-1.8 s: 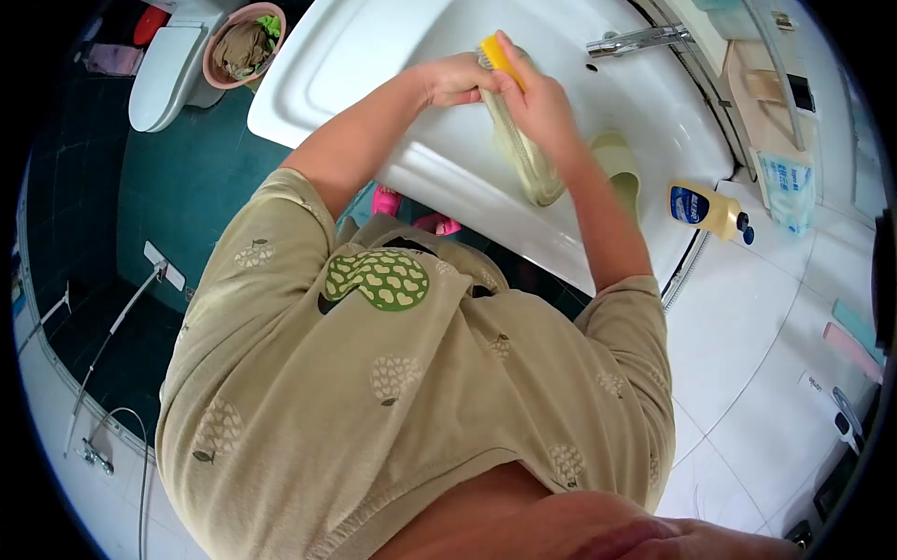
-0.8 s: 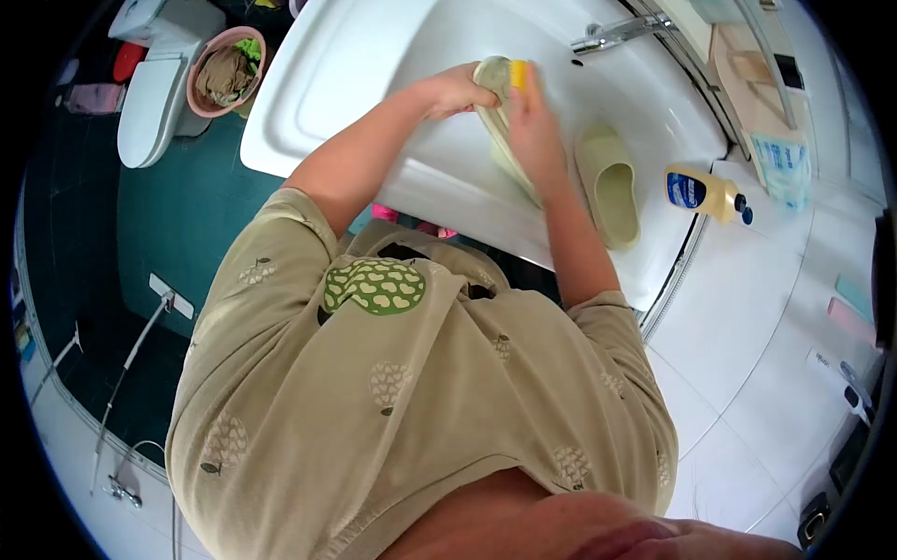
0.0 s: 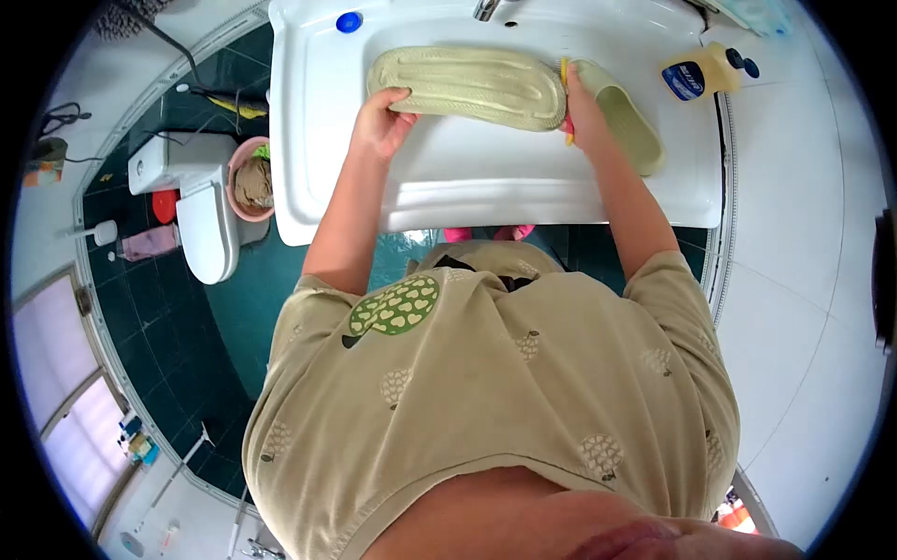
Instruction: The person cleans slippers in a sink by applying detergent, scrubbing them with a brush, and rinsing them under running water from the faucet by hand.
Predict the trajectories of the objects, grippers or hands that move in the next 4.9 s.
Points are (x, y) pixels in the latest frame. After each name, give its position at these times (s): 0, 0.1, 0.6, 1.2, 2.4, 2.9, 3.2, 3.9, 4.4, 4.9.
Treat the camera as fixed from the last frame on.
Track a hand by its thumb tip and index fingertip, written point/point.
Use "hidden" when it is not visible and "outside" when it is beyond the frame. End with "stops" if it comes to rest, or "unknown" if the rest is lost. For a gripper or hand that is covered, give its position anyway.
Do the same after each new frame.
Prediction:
pale green slipper: (469, 87) (469, 83) (502, 114) (454, 156) (481, 121) (488, 128) (488, 139) (497, 132) (474, 99) (477, 110)
yellow and pink scrub brush: (566, 98) (566, 98) (537, 38) (505, 56) (446, 48) (435, 46) (412, 71) (419, 60) (495, 65) (501, 68)
left hand: (405, 90)/(413, 76) (401, 92)/(407, 78) (512, 129)/(509, 63) (472, 127)/(482, 100) (443, 84)/(444, 64) (452, 95)/(449, 67) (451, 96)/(451, 75) (453, 96)/(454, 67) (434, 65)/(444, 56) (463, 115)/(470, 94)
right hand: (564, 74)/(551, 81) (560, 70)/(535, 79) (536, 77)/(523, 12) (487, 82)/(493, 51) (449, 60)/(459, 28) (436, 53)/(439, 24) (430, 61)/(432, 37) (425, 58)/(432, 34) (475, 79)/(493, 43) (493, 79)/(501, 56)

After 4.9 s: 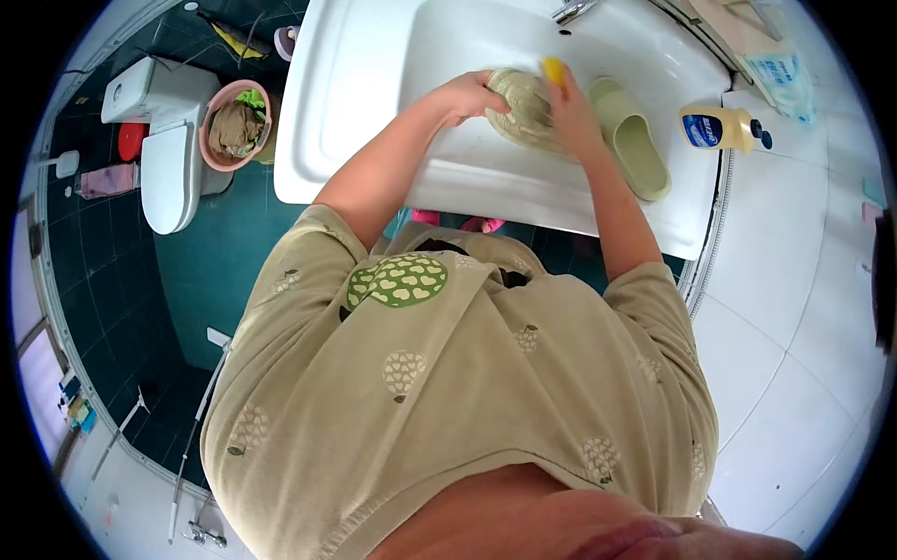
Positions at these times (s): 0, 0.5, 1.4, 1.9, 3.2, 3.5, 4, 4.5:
pale green slipper: (524, 109) (533, 112) (531, 86) (538, 76) (532, 83) (507, 84) (536, 88) (534, 89)
yellow and pink scrub brush: (556, 77) (568, 95) (474, 87) (504, 88) (485, 60) (523, 62) (490, 66) (606, 102)
left hand: (512, 110)/(519, 91) (524, 120)/(533, 99) (460, 34)/(508, 61) (466, 34)/(502, 59) (450, 31)/(498, 53) (449, 29)/(498, 54) (464, 31)/(507, 59) (492, 91)/(505, 71)
right hand: (548, 85)/(558, 66) (560, 100)/(568, 86) (488, 102)/(495, 82) (506, 107)/(514, 77) (488, 70)/(490, 50) (523, 64)/(525, 49) (492, 79)/(496, 59) (604, 80)/(596, 91)

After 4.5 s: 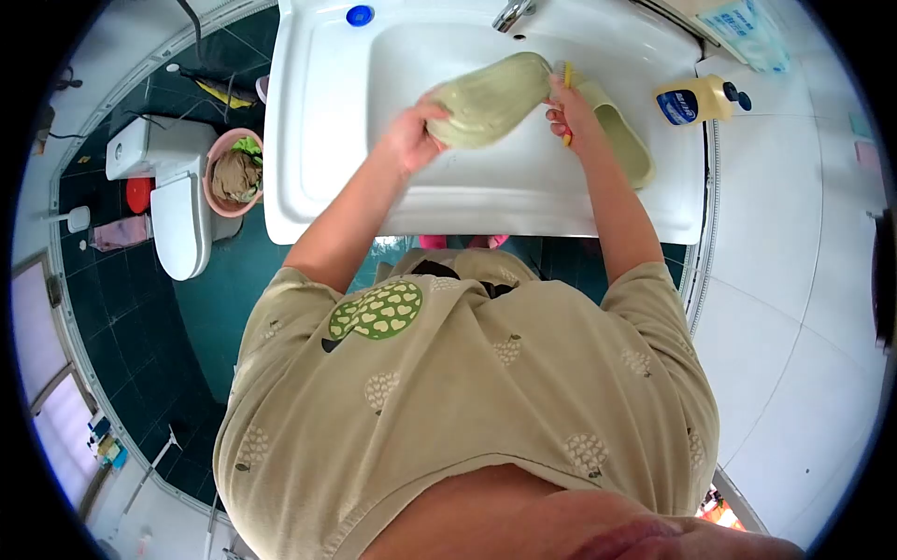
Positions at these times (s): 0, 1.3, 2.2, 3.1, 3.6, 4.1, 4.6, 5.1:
pale green slipper: (488, 101) (506, 136) (502, 143) (498, 130) (502, 121) (488, 94) (487, 96) (478, 98)
yellow and pink scrub brush: (568, 98) (483, 53) (466, 64) (484, 49) (497, 39) (527, 75) (499, 36) (465, 39)
left hand: (446, 112)/(459, 89) (489, 106)/(478, 78) (489, 102)/(480, 79) (487, 96)/(478, 67) (480, 92)/(474, 60) (469, 80)/(455, 44) (476, 84)/(468, 46) (469, 78)/(467, 56)
right hand: (560, 77)/(556, 89) (488, 62)/(481, 42) (478, 81)/(465, 63) (491, 65)/(487, 45) (498, 50)/(496, 26) (531, 84)/(530, 67) (495, 48)/(503, 26) (466, 53)/(465, 24)

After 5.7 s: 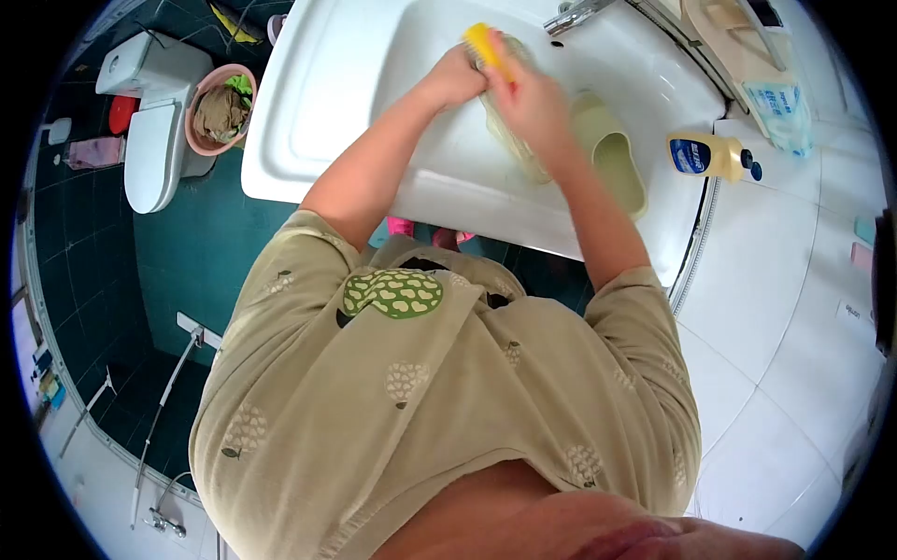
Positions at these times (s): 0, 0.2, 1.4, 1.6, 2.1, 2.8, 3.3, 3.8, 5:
pale green slipper: (510, 123) (508, 117) (515, 115) (519, 119) (481, 153) (496, 142) (528, 117) (545, 121) (517, 89)
yellow and pink scrub brush: (489, 52) (490, 49) (605, 135) (611, 126) (534, 104) (579, 101) (572, 93) (487, 74) (550, 140)
left hand: (504, 77)/(497, 41) (505, 77)/(497, 37) (437, 113)/(433, 90) (492, 136)/(495, 82) (521, 140)/(522, 108) (518, 129)/(520, 102) (511, 77)/(484, 57) (508, 106)/(510, 79) (477, 55)/(476, 48)
right hand: (506, 63)/(511, 30) (506, 66)/(512, 34) (599, 121)/(590, 118) (596, 123)/(598, 110) (527, 126)/(544, 91) (565, 118)/(572, 91) (553, 115)/(559, 74) (508, 99)/(510, 66) outside

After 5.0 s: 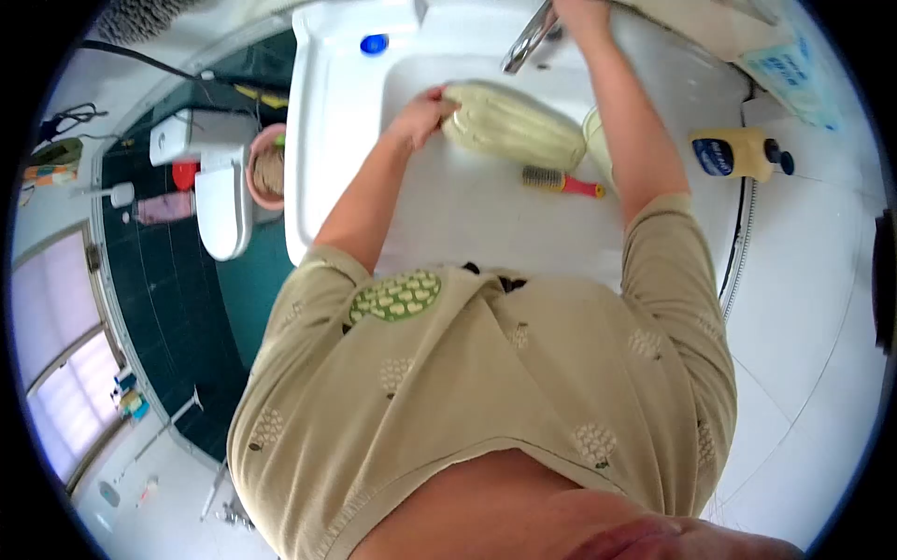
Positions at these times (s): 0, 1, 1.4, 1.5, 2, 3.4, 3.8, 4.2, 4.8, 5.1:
pale green slipper: (512, 126) (487, 122) (500, 132) (505, 137) (544, 160) (469, 128) (524, 118) (502, 159) (465, 132) (495, 142)
left hand: (461, 104)/(463, 94) (430, 90)/(438, 94) (437, 105)/(454, 101) (429, 100)/(453, 99) (541, 131)/(525, 94) (393, 126)/(410, 117) (441, 100)/(451, 95) (443, 98)/(472, 97) (426, 105)/(446, 93) (426, 93)/(431, 84)
right hand: outside (512, 105)/(526, 80) (525, 119)/(531, 96) (547, 121)/(554, 113) (578, 129)/(567, 138) (529, 104)/(537, 81) (618, 114)/(604, 97) (564, 228)/(541, 209) (465, 137)/(471, 90) (517, 141)/(523, 112)

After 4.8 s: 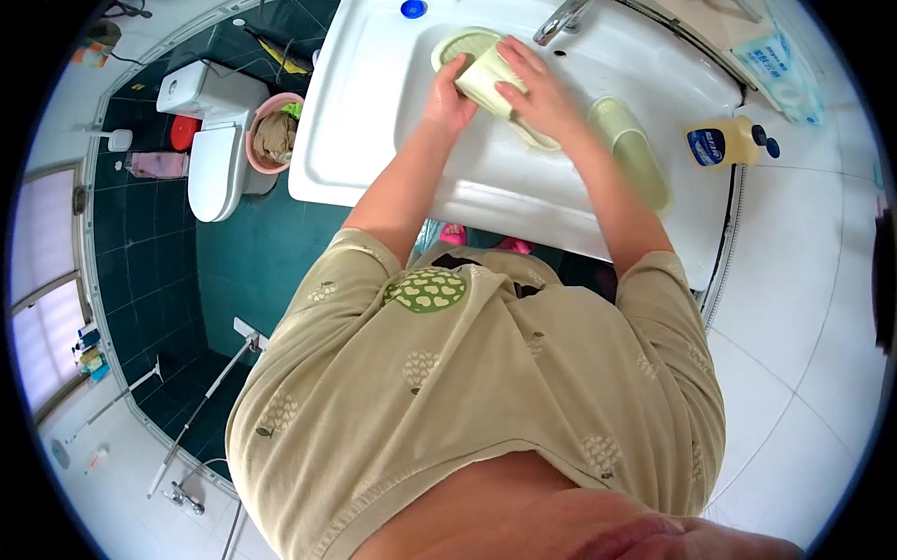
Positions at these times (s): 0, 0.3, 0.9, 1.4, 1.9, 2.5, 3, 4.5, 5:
pale green slipper: (493, 84) (515, 103) (480, 94) (489, 119) (465, 148) (465, 149) (467, 153) (482, 82) (485, 85)
yellow and pink scrub brush: hidden hidden (551, 127) (567, 72) (514, 117) (507, 107) (507, 111) hidden hidden
left hand: (461, 57)/(479, 53) (461, 51)/(464, 48) (495, 57)/(472, 41) (522, 92)/(508, 67) (490, 109)/(487, 99) (486, 107)/(493, 104) (492, 106)/(494, 105) (461, 49)/(475, 55) (453, 44)/(472, 43)
right hand: (495, 84)/(506, 47) (537, 102)/(542, 83) (556, 133)/(565, 111) (568, 92)/(564, 67) (520, 132)/(509, 111) (518, 123)/(510, 102) (516, 123)/(508, 102) (484, 100)/(483, 77) (490, 99)/(488, 80)

